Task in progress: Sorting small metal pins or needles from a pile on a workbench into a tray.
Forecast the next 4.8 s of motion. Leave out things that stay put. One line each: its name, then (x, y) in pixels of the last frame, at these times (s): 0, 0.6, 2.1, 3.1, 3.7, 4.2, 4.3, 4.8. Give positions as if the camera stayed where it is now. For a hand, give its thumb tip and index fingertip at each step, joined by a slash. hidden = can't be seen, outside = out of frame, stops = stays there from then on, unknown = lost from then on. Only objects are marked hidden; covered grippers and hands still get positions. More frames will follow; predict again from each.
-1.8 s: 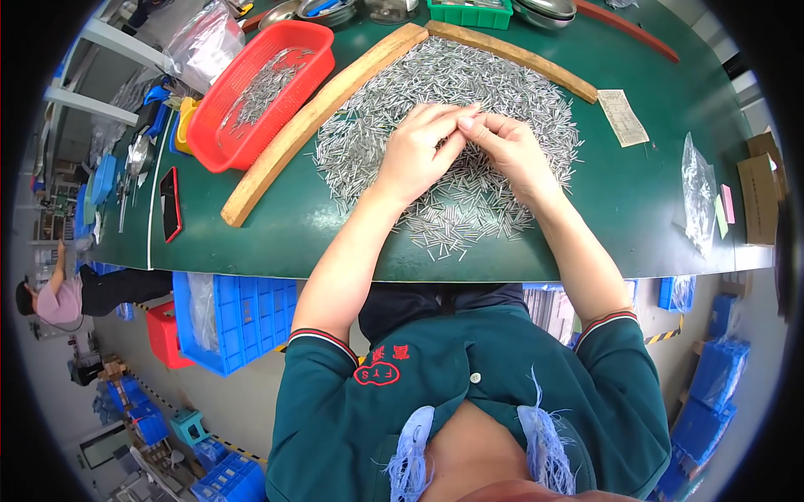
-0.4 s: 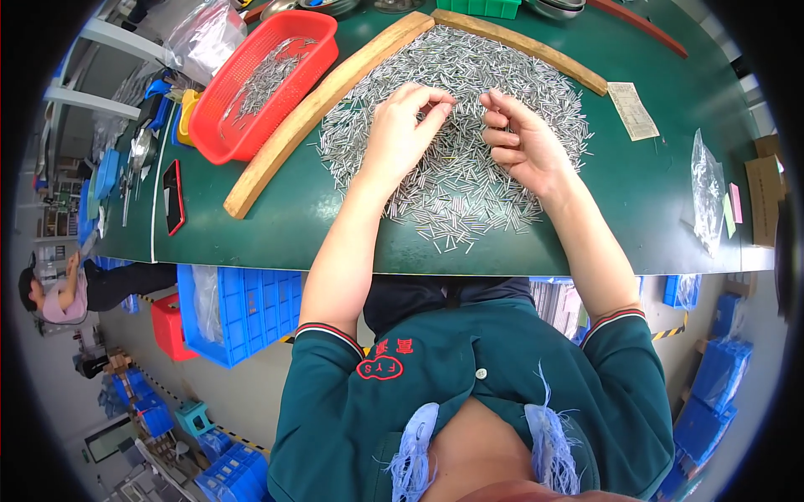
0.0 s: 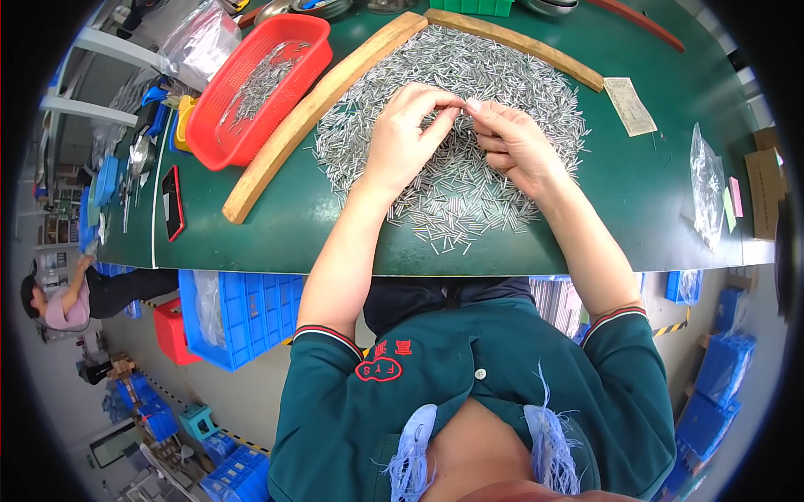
small bunch of metal pins: (466, 107) (462, 105) (474, 128) (463, 113) (456, 104) stops
left hand: (452, 113)/(454, 101) (458, 113)/(459, 80) (467, 121)/(461, 69) (447, 172)/(442, 146) (447, 112)/(450, 99) (452, 111)/(456, 93) (456, 113)/(459, 93) (457, 113)/(462, 89)
right hand: (472, 101)/(463, 113) (471, 107)/(464, 117) (474, 106)/(462, 117) (517, 84)/(505, 84) (476, 104)/(461, 109) (474, 105)/(469, 111) (469, 108)/(460, 110) (471, 106)/(460, 108)

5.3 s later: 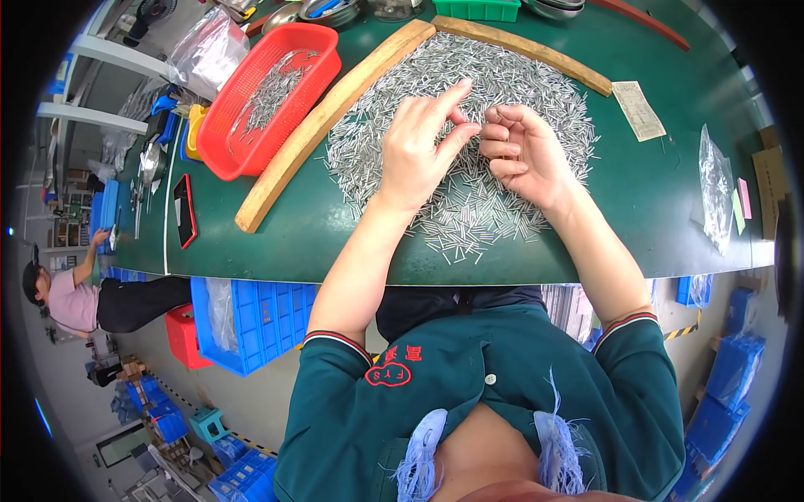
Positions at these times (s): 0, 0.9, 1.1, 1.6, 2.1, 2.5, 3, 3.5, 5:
small bunch of metal pins: (500, 123) hidden hidden (469, 114) (474, 117) (471, 116) (473, 115) (490, 147) (465, 119)
left hand: (473, 130)/(468, 84) (450, 161)/(442, 145) (443, 139)/(440, 131) (460, 123)/(463, 110) (469, 125)/(470, 110) (463, 118)/(467, 107) (467, 122)/(468, 109) (477, 138)/(482, 117) (456, 127)/(455, 117)
right hand: (505, 97)/(487, 114) (506, 98)/(484, 97) (502, 101)/(480, 103) (480, 117)/(476, 127) (480, 119)/(470, 125) (480, 118)/(469, 122) (483, 113)/(471, 124) (489, 113)/(475, 127) (477, 118)/(462, 130)

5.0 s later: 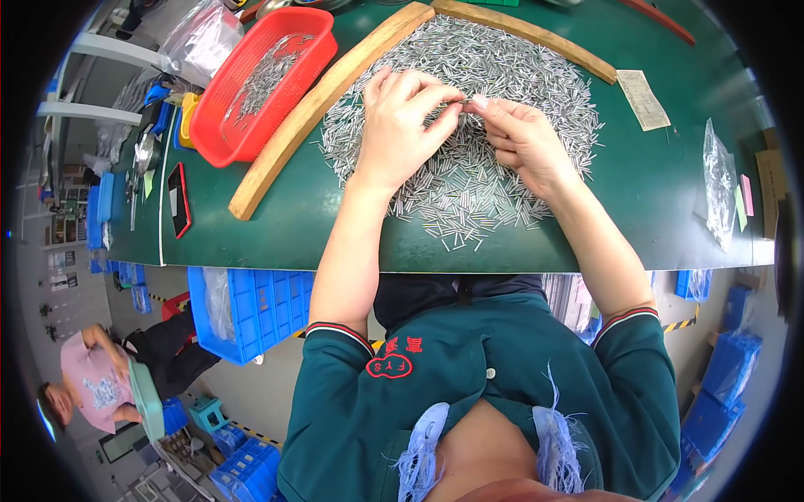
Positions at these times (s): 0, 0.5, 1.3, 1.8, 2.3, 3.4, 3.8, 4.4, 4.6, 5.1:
small bunch of metal pins: (466, 102) (473, 103) (474, 99) (493, 132) hidden hidden hidden hidden hidden hidden
left hand: (456, 110)/(455, 99) (475, 116)/(474, 96) (479, 113)/(468, 92) (485, 128)/(485, 107) (364, 93)/(361, 86) (382, 273)/(343, 258) (396, 280)/(360, 259) stops
right hand: (478, 101)/(462, 113) (484, 96)/(478, 111) (487, 98)/(482, 111) (485, 92)/(477, 113) (533, 65)/(519, 58) (663, 82)/(642, 100) (662, 94)/(632, 105) (663, 99)/(638, 112) (663, 98)/(638, 110) (664, 103)/(645, 93)

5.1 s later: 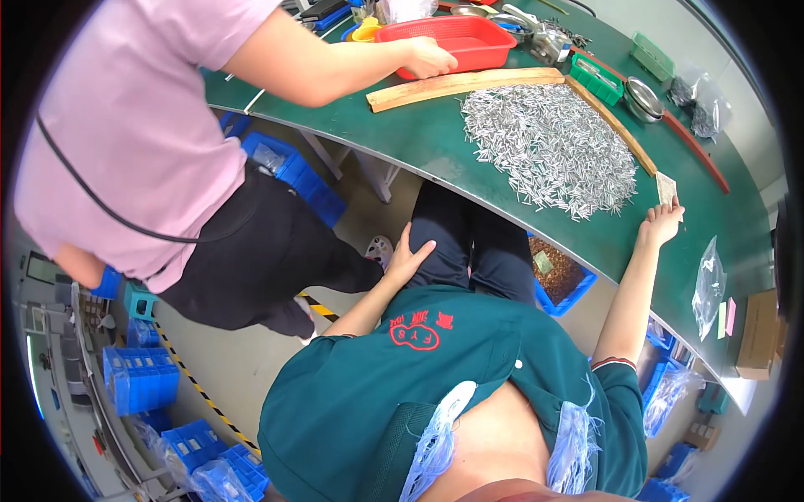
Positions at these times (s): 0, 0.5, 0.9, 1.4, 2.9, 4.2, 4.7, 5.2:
red plastic basket: (446, 46) (446, 46) (446, 46) (453, 52) (392, 260) (487, 270) stops
small bunch of metal pins: hidden hidden (447, 59) hidden (421, 278) (493, 293) stops
left hand: (432, 244)/(407, 222) (441, 252)/(419, 225) (442, 256)/(420, 231) (444, 252)/(423, 231) (296, 232)/(329, 229) (417, 193)/(420, 185) (514, 209)/(520, 189) (511, 204)/(512, 192)
right hand: (683, 205)/(672, 194) (599, 111)/(597, 110) (463, 9)/(462, 31) (512, 49)/(518, 61) (479, 244)/(471, 225) (586, 253)/(588, 243) (531, 213)/(535, 201) (532, 216)/(538, 209)

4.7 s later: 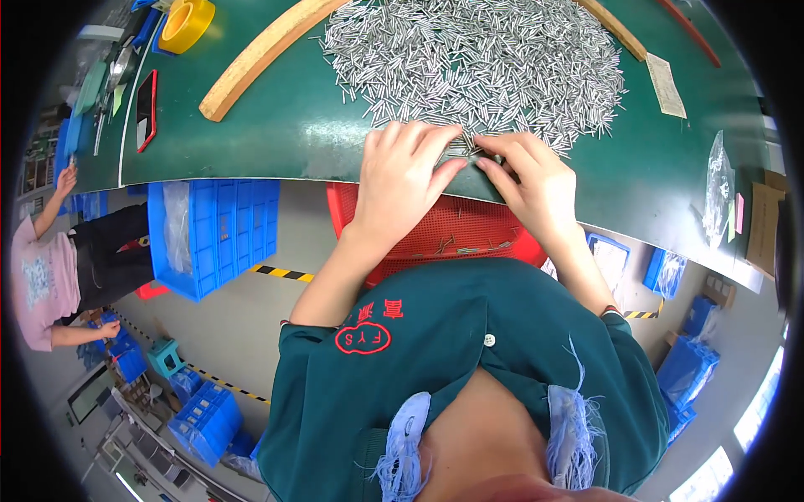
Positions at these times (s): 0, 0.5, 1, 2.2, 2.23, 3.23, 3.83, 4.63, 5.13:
left hand: (457, 163)/(456, 135) (449, 159)/(445, 147) (435, 134)/(429, 130) (502, 177)/(519, 164) (504, 176)/(522, 164) (517, 206)/(533, 188) (470, 182)/(491, 164) (496, 159)/(514, 137) (513, 162)/(528, 147)
right hand: (482, 163)/(483, 145) (486, 167)/(492, 157) (503, 149)/(508, 143) (689, 174)/(694, 168) (689, 174)/(693, 167) (550, 163)/(550, 143) (538, 193)/(536, 173) (582, 168)/(588, 146) (556, 173)/(559, 152)

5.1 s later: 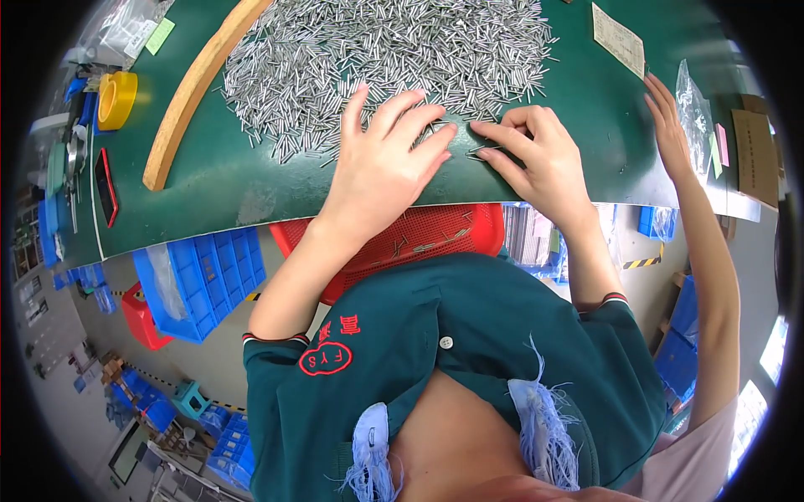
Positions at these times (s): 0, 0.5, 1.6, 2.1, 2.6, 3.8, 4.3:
right hand: (488, 152)/(484, 129) (477, 137)/(476, 124) (648, 113)/(655, 104) (606, 113)/(638, 84) (506, 164)/(514, 118) (425, 192)/(415, 159) (421, 202)/(400, 156)

